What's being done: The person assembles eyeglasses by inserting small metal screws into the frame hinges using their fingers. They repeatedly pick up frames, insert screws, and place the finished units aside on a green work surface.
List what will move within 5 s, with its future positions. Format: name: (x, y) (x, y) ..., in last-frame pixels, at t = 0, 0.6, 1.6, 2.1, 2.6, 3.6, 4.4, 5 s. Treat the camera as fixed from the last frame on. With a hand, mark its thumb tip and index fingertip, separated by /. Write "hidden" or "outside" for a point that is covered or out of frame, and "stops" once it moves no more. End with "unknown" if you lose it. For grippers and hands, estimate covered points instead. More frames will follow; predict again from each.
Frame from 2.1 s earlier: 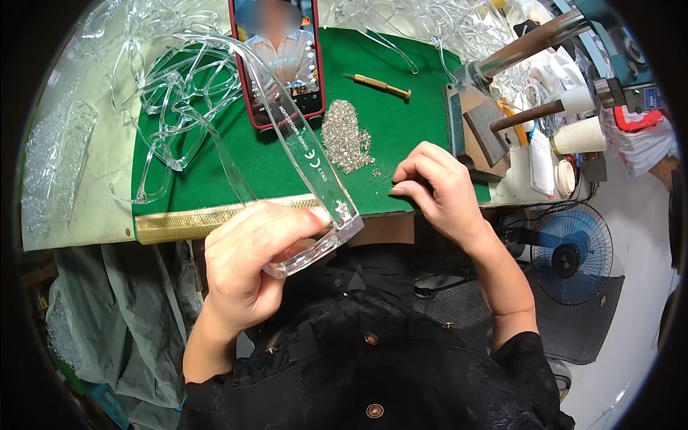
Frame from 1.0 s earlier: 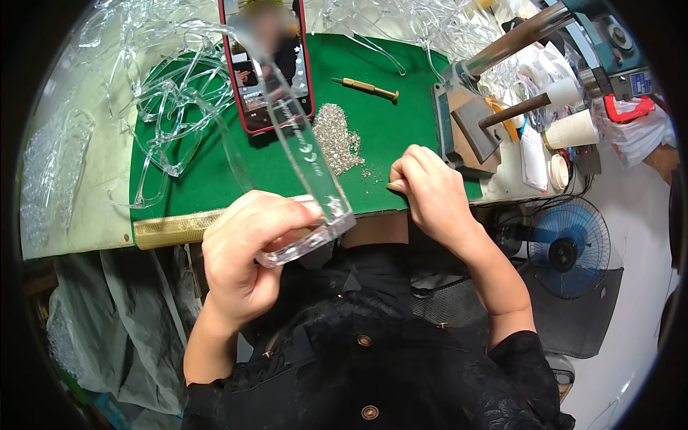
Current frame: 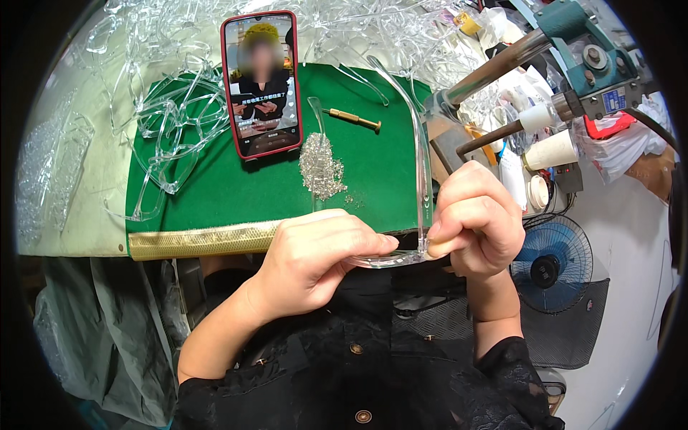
clear plastic eyeglass frame: (385, 220) (383, 219) (386, 215) (390, 208) (392, 209) (389, 204) stops
left hand: (354, 259)/(386, 244) (350, 260)/(383, 246) (364, 256)/(387, 245) (376, 256)/(387, 246) (381, 257)/(393, 249) (373, 251)/(394, 234) (375, 250)/(395, 233) (382, 254)/(392, 235)
right hand: (416, 255)/(433, 223) (409, 255)/(431, 225) (413, 238)/(431, 216) (423, 227)/(432, 207) (427, 233)/(434, 209) (416, 268)/(417, 199) (415, 267)/(418, 189) (407, 255)/(427, 187)

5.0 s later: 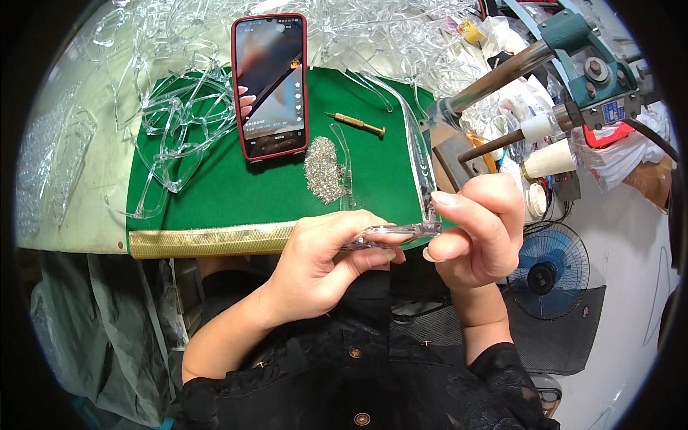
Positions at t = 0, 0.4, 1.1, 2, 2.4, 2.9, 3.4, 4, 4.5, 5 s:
clear plastic eyeglass frame: (396, 204) (395, 205) (343, 178) (394, 215) (402, 216) (430, 209) (511, 137) (504, 136) (455, 134) (198, 273)
press lever with red ball knob: (651, 133) (651, 133) (651, 133) (651, 133) (651, 133) (651, 133) (651, 133) (652, 194) (646, 135) (646, 135)
left hand: (386, 258)/(397, 239) (385, 253)/(393, 236) (343, 234)/(346, 206) (371, 254)/(389, 244) (373, 260)/(404, 245) (395, 246)/(421, 235) (503, 166)/(509, 159) (509, 158)/(513, 151) (426, 200)/(466, 137) (135, 268)/(160, 226)
right hand: (413, 259)/(434, 193) (409, 256)/(429, 183) (375, 210)/(380, 205) (433, 251)/(441, 221) (438, 250)/(444, 219) (460, 227)/(478, 205) (572, 175)/(558, 170) (649, 224)/(630, 220) (466, 184)/(467, 162) (379, 210)/(378, 201)

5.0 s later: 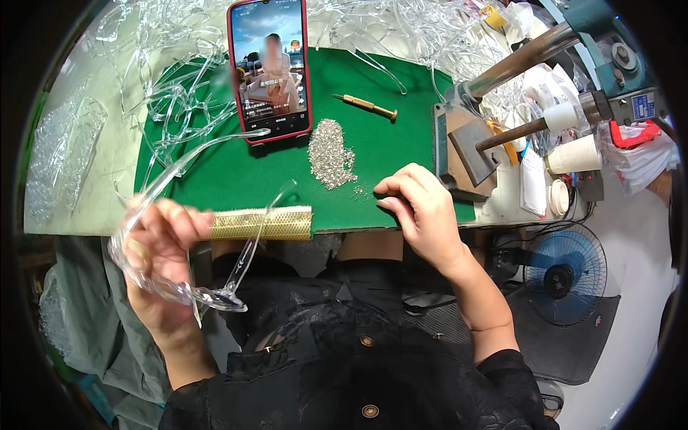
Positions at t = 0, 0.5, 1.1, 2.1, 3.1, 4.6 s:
clear plastic eyeglass frame: (188, 258) (166, 253) (348, 220) (399, 217) (347, 184) (475, 144)
left hand: (126, 253)/(155, 212) (235, 281)/(221, 246) (340, 247)/(356, 229) (380, 250)/(402, 238) (338, 211)/(354, 197) (455, 179)/(470, 158)
right hand: (388, 198)/(387, 188) (383, 199)/(384, 192) (414, 194)/(423, 193) (441, 246)/(453, 218) (369, 195)/(379, 190) (511, 197)/(498, 166)

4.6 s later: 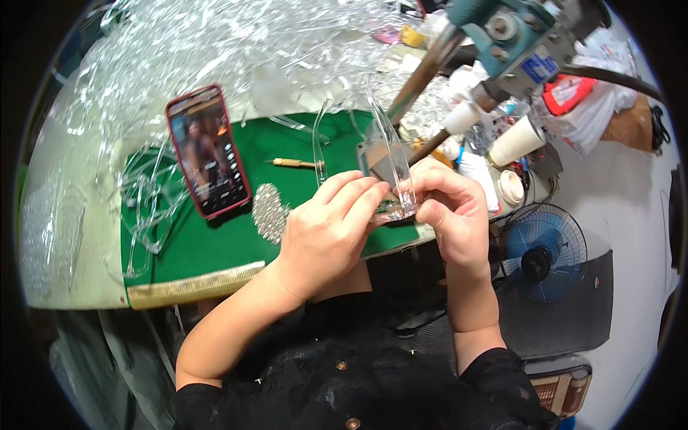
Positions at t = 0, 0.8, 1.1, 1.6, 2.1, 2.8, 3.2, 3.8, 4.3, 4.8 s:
clear plastic eyeglass frame: (376, 177) (450, 130) (445, 132) (443, 128) (75, 321) (67, 251) hidden hidden hidden hidden
nested stack of clear eyeglass frames: (67, 242) (67, 242) (67, 242) (67, 242) (67, 242) (67, 242) (75, 221) (42, 157) (51, 185) hidden
left hand: (373, 211)/(379, 189) (450, 161)/(432, 161) (448, 160)/(431, 164) (439, 160)/(424, 160) (73, 335)/(79, 322) (69, 273)/(55, 243) (86, 264)/(75, 223) (31, 191)/(41, 160) (29, 195)/(41, 183) (85, 114)/(84, 110)
right hand: (411, 214)/(398, 190) (483, 122)/(485, 117) unknown

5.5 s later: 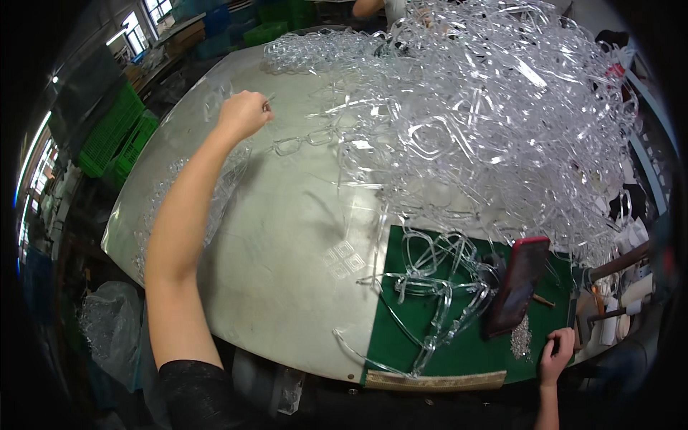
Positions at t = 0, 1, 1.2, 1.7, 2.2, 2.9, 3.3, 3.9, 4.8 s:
clear plastic eyeglass frame: (231, 100) (388, 242) (341, 189) (221, 161) (508, 429) (508, 416) (503, 405) (505, 400) (552, 393)
left hand: (265, 108)/(258, 103) (403, 256)/(378, 263) (354, 222)/(341, 183) (246, 172)/(243, 168) (508, 383)/(500, 341) outside/(530, 392) outside/(508, 360) outside/(504, 356) (551, 416)/(570, 365)
right hand: (552, 342)/(554, 341) (528, 384)/(533, 385) (511, 394)/(513, 395) (475, 410)/(477, 403) outside (549, 356)/(547, 352) (532, 359)/(537, 353) (528, 355)/(534, 353) (554, 400)/(565, 392)

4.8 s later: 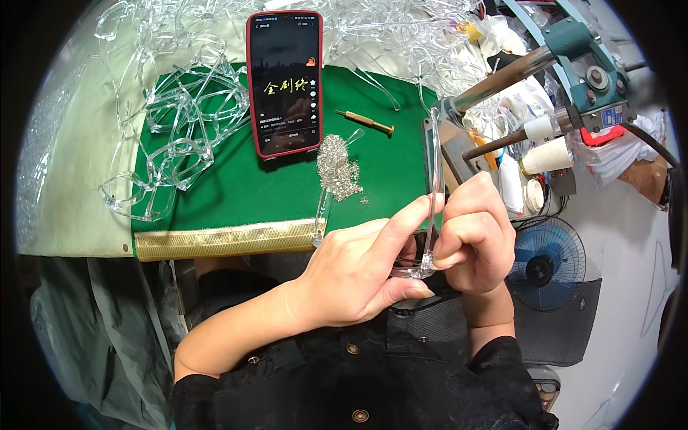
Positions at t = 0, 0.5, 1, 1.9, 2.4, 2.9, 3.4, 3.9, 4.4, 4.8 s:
left hand: (431, 296)/(428, 191) (427, 300)/(417, 192) (423, 293)/(419, 191) (426, 292)/(421, 190) (426, 287)/(418, 185) (429, 288)/(421, 186) (421, 299)/(419, 190) (419, 289)/(422, 187) (419, 281)/(420, 185) (410, 277)/(417, 182)
right hand: (418, 259)/(436, 242) (412, 262)/(429, 241) (411, 266)/(428, 238) (417, 266)/(430, 236) (417, 261)/(431, 231) (420, 257)/(432, 228) (415, 262)/(437, 226) (421, 302)/(412, 228) (411, 296)/(410, 227) (409, 306)/(401, 216)

